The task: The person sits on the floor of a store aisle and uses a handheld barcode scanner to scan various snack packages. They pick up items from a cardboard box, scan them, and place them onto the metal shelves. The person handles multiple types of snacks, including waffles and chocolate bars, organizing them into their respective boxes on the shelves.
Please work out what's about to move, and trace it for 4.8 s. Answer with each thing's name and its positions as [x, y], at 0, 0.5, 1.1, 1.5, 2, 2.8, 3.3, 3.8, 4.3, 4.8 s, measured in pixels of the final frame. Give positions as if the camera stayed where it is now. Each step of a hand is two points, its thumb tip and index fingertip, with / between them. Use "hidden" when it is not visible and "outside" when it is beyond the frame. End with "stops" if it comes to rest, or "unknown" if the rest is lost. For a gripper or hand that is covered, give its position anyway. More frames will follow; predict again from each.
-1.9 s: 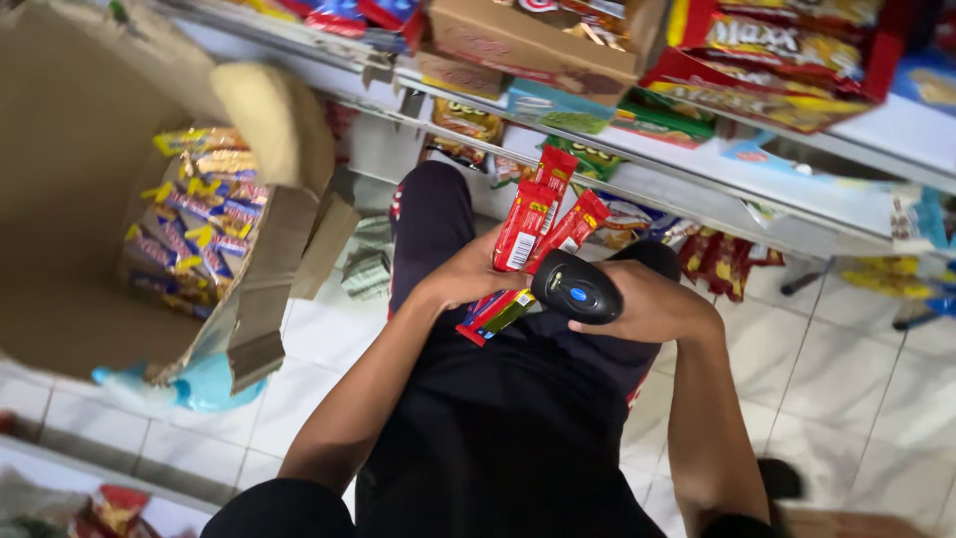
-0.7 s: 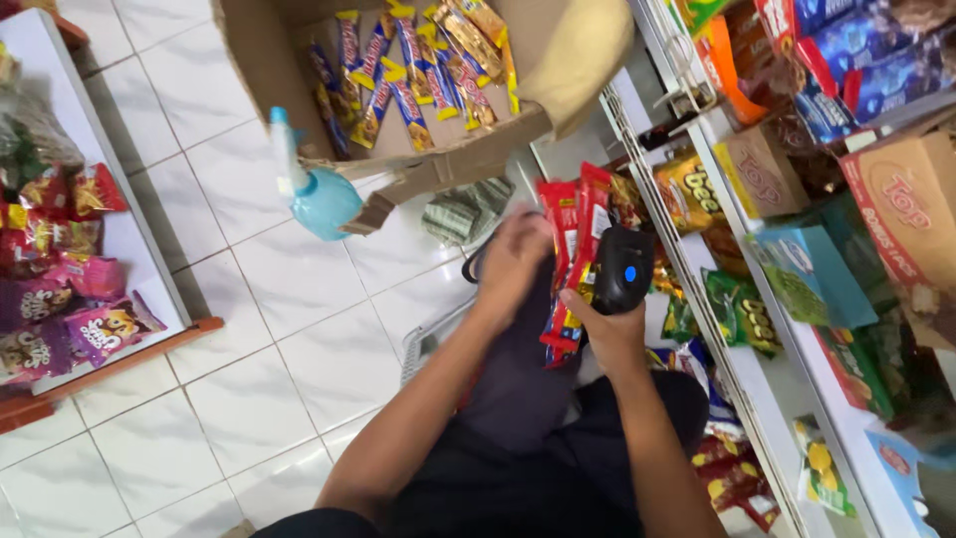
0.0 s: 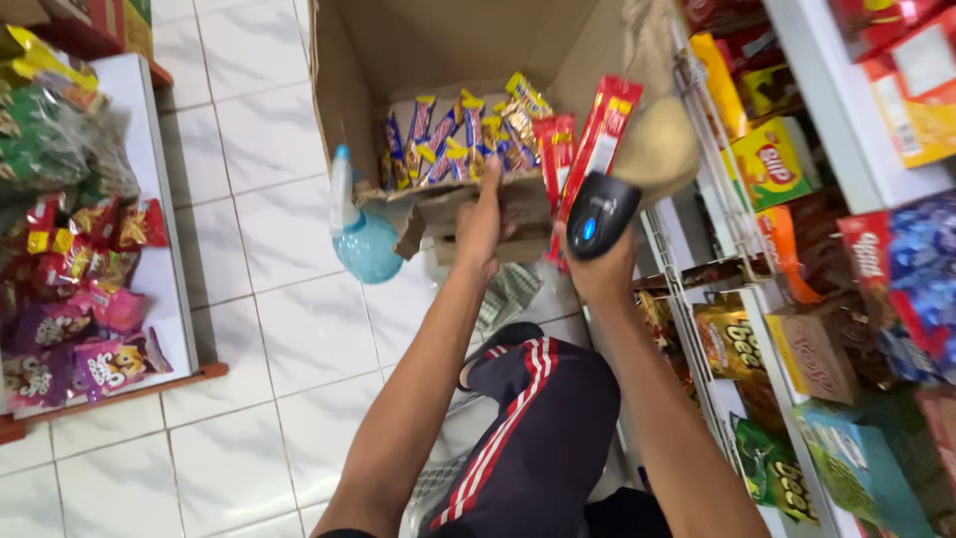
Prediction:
black barcode scanner: [600, 217] [572, 178] [622, 258] [602, 212] [680, 320] outside outside outside outside outside
pair of red Good Time cookie packs: [559, 176] [529, 150] [562, 219] [556, 183] [599, 276] [750, 516] outside outside [774, 476] [774, 459]
single red Good Time cookie pack: [600, 149] [520, 86] [553, 127] [529, 37] [750, 224] hidden hidden hidden hidden hidden
green and white checked cloth: [508, 291] [508, 291] [485, 302] [513, 294] [555, 320] [707, 526] outside [717, 527] [714, 502] [693, 511]
left hand: [492, 158]/[511, 193] [491, 318]/[486, 312] [481, 329]/[479, 324] [504, 322]/[499, 325] [529, 286]/[525, 286] outside/[800, 470] outside/[807, 518] outside/[817, 488] [756, 516]/[787, 487] [795, 537]/[800, 498]
right hand: [556, 228]/[598, 208] [527, 187]/[554, 173] [546, 253]/[556, 237] [552, 222]/[576, 203] [608, 337]/[649, 304] outside outside outside outside outside

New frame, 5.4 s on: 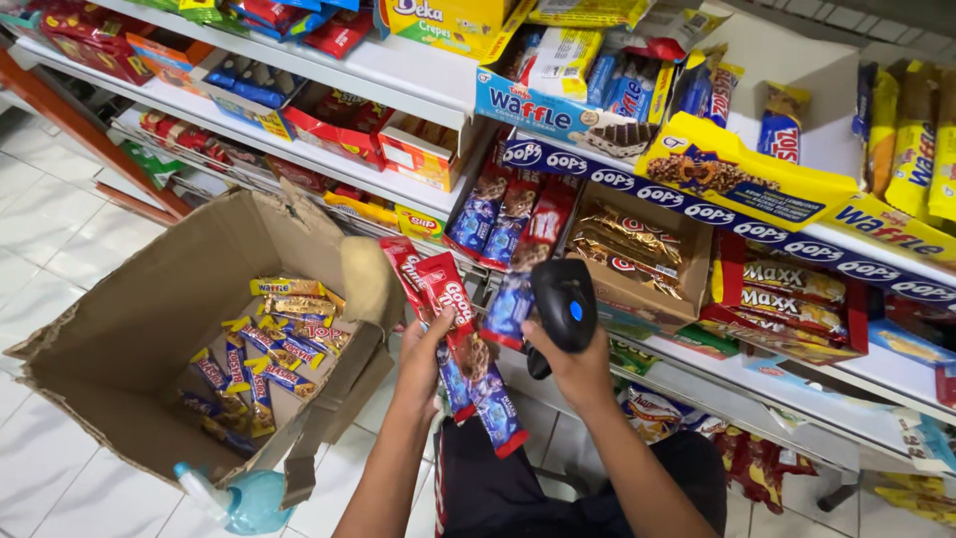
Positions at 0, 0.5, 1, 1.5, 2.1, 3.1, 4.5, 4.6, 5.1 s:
black barcode scanner: [565, 305] [606, 348] [549, 341] [568, 307] [577, 290] [564, 313] [482, 302] [455, 317] [382, 341]
pair of red Good Time cookie packs: [456, 341] [453, 337] [477, 327] [510, 306] [507, 287] [488, 231] [537, 177] stops
single red Good Time cookie pack: [529, 262] [543, 211] stops
green and white checked cloth: [444, 392] [440, 388] [454, 382] [457, 362] [460, 339] [476, 349] [418, 354] [398, 383] [324, 434]
left hand: [448, 309]/[459, 304] [443, 305]/[450, 298] [478, 301]/[482, 290] [496, 283]/[495, 266] [452, 280]/[454, 256] [454, 290]/[466, 270] [392, 324]/[361, 302] [373, 356]/[345, 336] [348, 382]/[350, 380]
right hand: [527, 331]/[538, 319] [553, 343]/[553, 338] [511, 365]/[522, 332] [521, 324]/[538, 296] [533, 306]/[553, 279] [518, 324]/[528, 301] [462, 329]/[469, 321] [440, 341]/[451, 324] [376, 363]/[373, 331]

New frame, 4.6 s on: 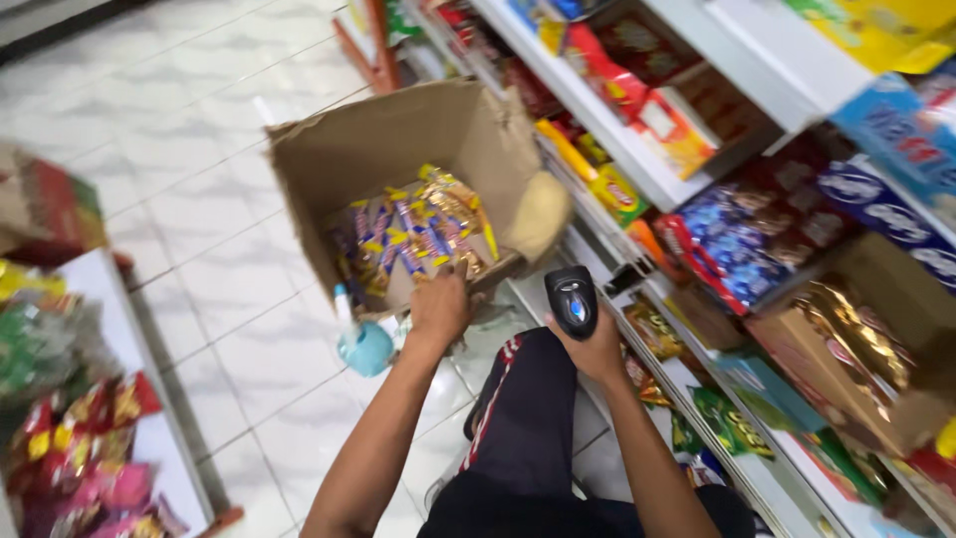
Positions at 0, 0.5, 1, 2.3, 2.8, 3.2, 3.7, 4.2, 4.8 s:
black barcode scanner: [572, 302] [496, 289] [504, 283] [562, 304] [637, 308] [581, 207] [448, 191] [447, 248] [433, 241]
green and white checked cloth: [485, 332] [404, 340] [448, 338] [501, 291] [541, 322] [524, 303] [476, 276] stops
left hand: [479, 297]/[464, 267] [446, 307]/[447, 307] [457, 282]/[460, 283] [512, 324]/[512, 323] [510, 353]/[500, 322] [472, 263]/[465, 235] [428, 202]/[419, 192] [425, 276]/[401, 266] [427, 280]/[407, 272]
right hand: [547, 316]/[563, 306] [481, 305]/[493, 275] [483, 310]/[488, 296] [530, 320]/[553, 301] [598, 342]/[600, 313] [548, 230]/[572, 211] [455, 212]/[451, 189] [453, 264]/[456, 251] [437, 256]/[434, 244]

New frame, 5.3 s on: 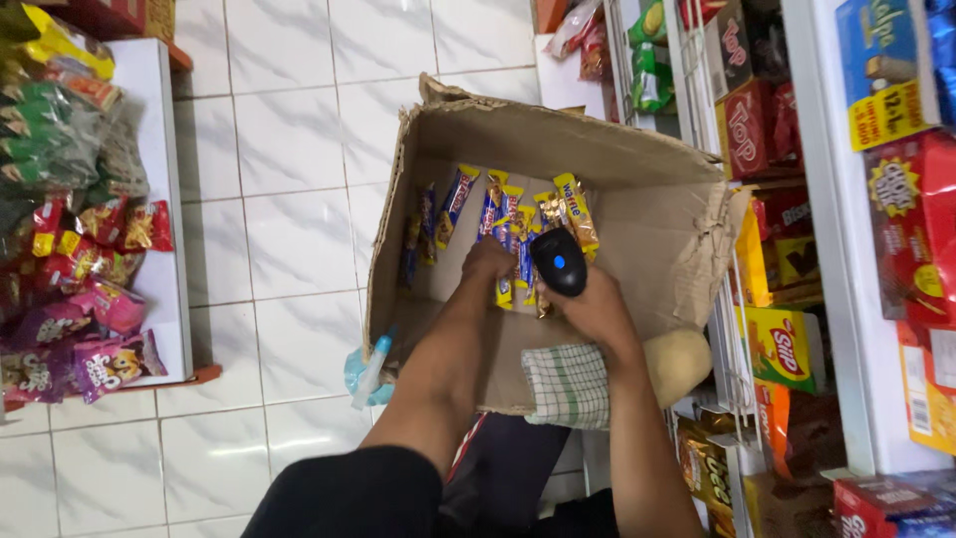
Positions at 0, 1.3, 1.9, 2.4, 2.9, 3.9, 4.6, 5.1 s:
black barcode scanner: [557, 262] [694, 496] outside outside outside outside outside outside
green and white checked cloth: [566, 384] [605, 429] [630, 535] outside outside outside outside outside
blue and yellow Blastoz bar: [505, 269] [506, 415] [586, 512] outside outside outside outside outside
blue and yellow Blastoz bar: [491, 209] [534, 418] outside outside outside outside outside outside
left hand: [509, 269]/[500, 263] [528, 437]/[532, 400] outside/[620, 514] outside outside outside outside outside
right hand: [539, 286]/[549, 273] [634, 477]/[671, 456] outside outside outside outside outside outside

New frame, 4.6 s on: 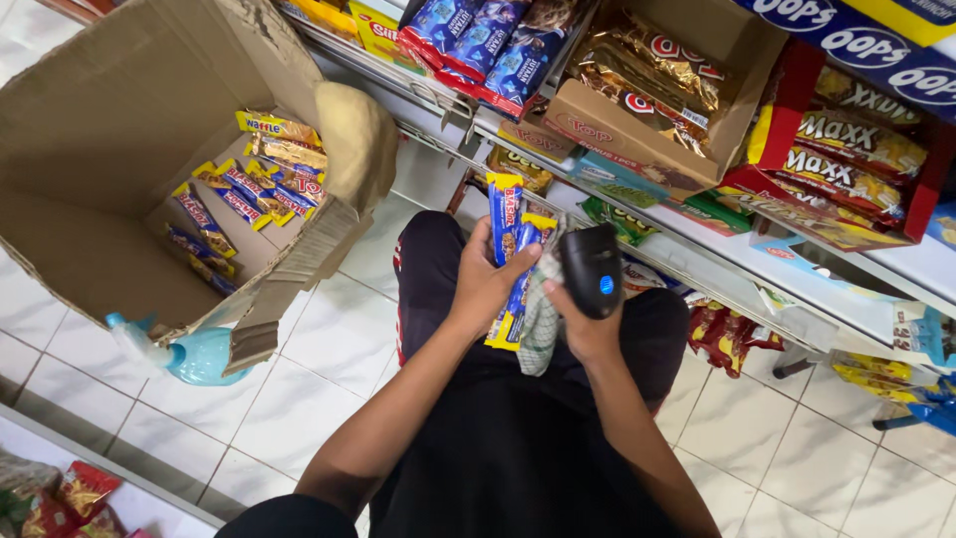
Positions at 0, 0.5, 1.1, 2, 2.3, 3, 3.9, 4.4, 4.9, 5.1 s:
black barcode scanner: [592, 271] [537, 261] [423, 146] [438, 246] [511, 251] [630, 248] [583, 294] [588, 283] [656, 263] [660, 258]
green and white checked cloth: [541, 321] [528, 323] [375, 217] [331, 246] stops
blue and yellow Blastoz bar: [521, 284] [480, 296] [275, 316] [380, 261] [435, 244] [524, 246] [485, 247] [499, 247] [505, 265] [506, 261]
blue and yellow Blastoz bar: [505, 232] [454, 238] [176, 281] [320, 231] [366, 223] [520, 273] [498, 254] [523, 246] [557, 248] [555, 245]
left hand: [538, 248]/[523, 223] [482, 245]/[471, 230] [227, 288]/[205, 258] [351, 231]/[338, 214] [407, 227]/[385, 199] [534, 256]/[537, 241] [510, 244]/[504, 226] [517, 241]/[525, 221] [534, 269]/[536, 223] [539, 252]/[530, 226]
right hand: [546, 288]/[569, 255] [510, 288]/[522, 263] [378, 201]/[389, 144] [407, 287]/[408, 250] [478, 287]/[486, 252] [584, 274]/[601, 240] [556, 323]/[564, 315] [544, 306]/[563, 278] [608, 280]/[623, 253] [606, 278]/[627, 249]

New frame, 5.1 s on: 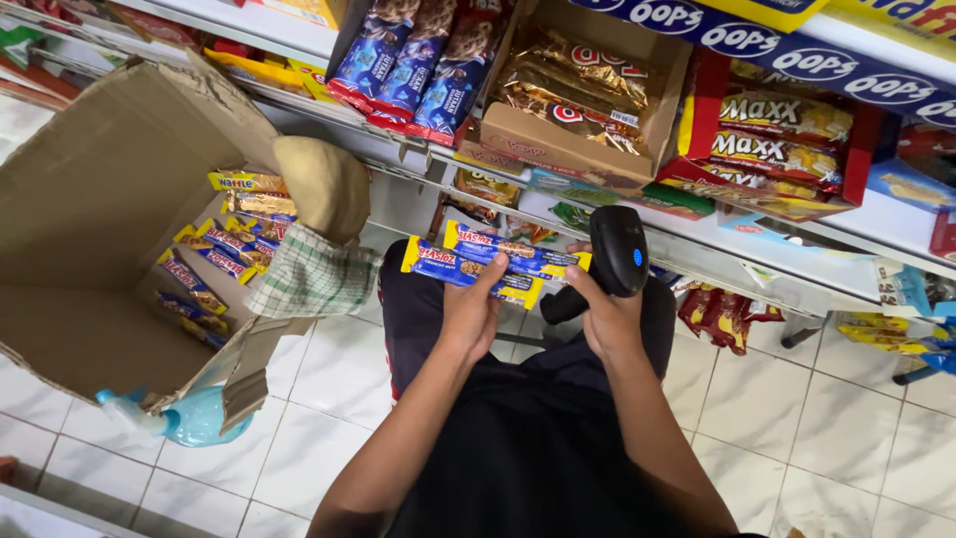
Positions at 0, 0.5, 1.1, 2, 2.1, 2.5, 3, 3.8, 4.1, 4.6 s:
black barcode scanner: [618, 251] [609, 262] [565, 296] [662, 266] [667, 264] [723, 266] [921, 271] [953, 245] [948, 226] [773, 89]
blue and yellow Blastoz bar: [472, 272] [448, 270] [435, 271] [486, 275] [491, 270] [515, 222] [680, 131] outside outside outside
blue and yellow Blastoz bar: [517, 251] [485, 239] [469, 235] [544, 253] [549, 249] [589, 209] [810, 75] [910, 13] outside outside
left hand: [501, 259]/[492, 235] [471, 247]/[457, 231] [461, 246]/[441, 224] [530, 264]/[519, 237] [533, 260]/[523, 230] [579, 220]/[576, 200] [648, 143]/[641, 52] [750, 14]/outside [770, 85]/[734, 16] [679, 72]/[703, 9]
right hand: [570, 277]/[587, 246] [573, 280]/[578, 264] [537, 326]/[541, 311] [609, 273]/[633, 250] [615, 272]/[642, 246] [641, 271]/[675, 239] [821, 198]/[860, 177] [875, 176]/outside [880, 177]/outside [788, 122]/[870, 23]

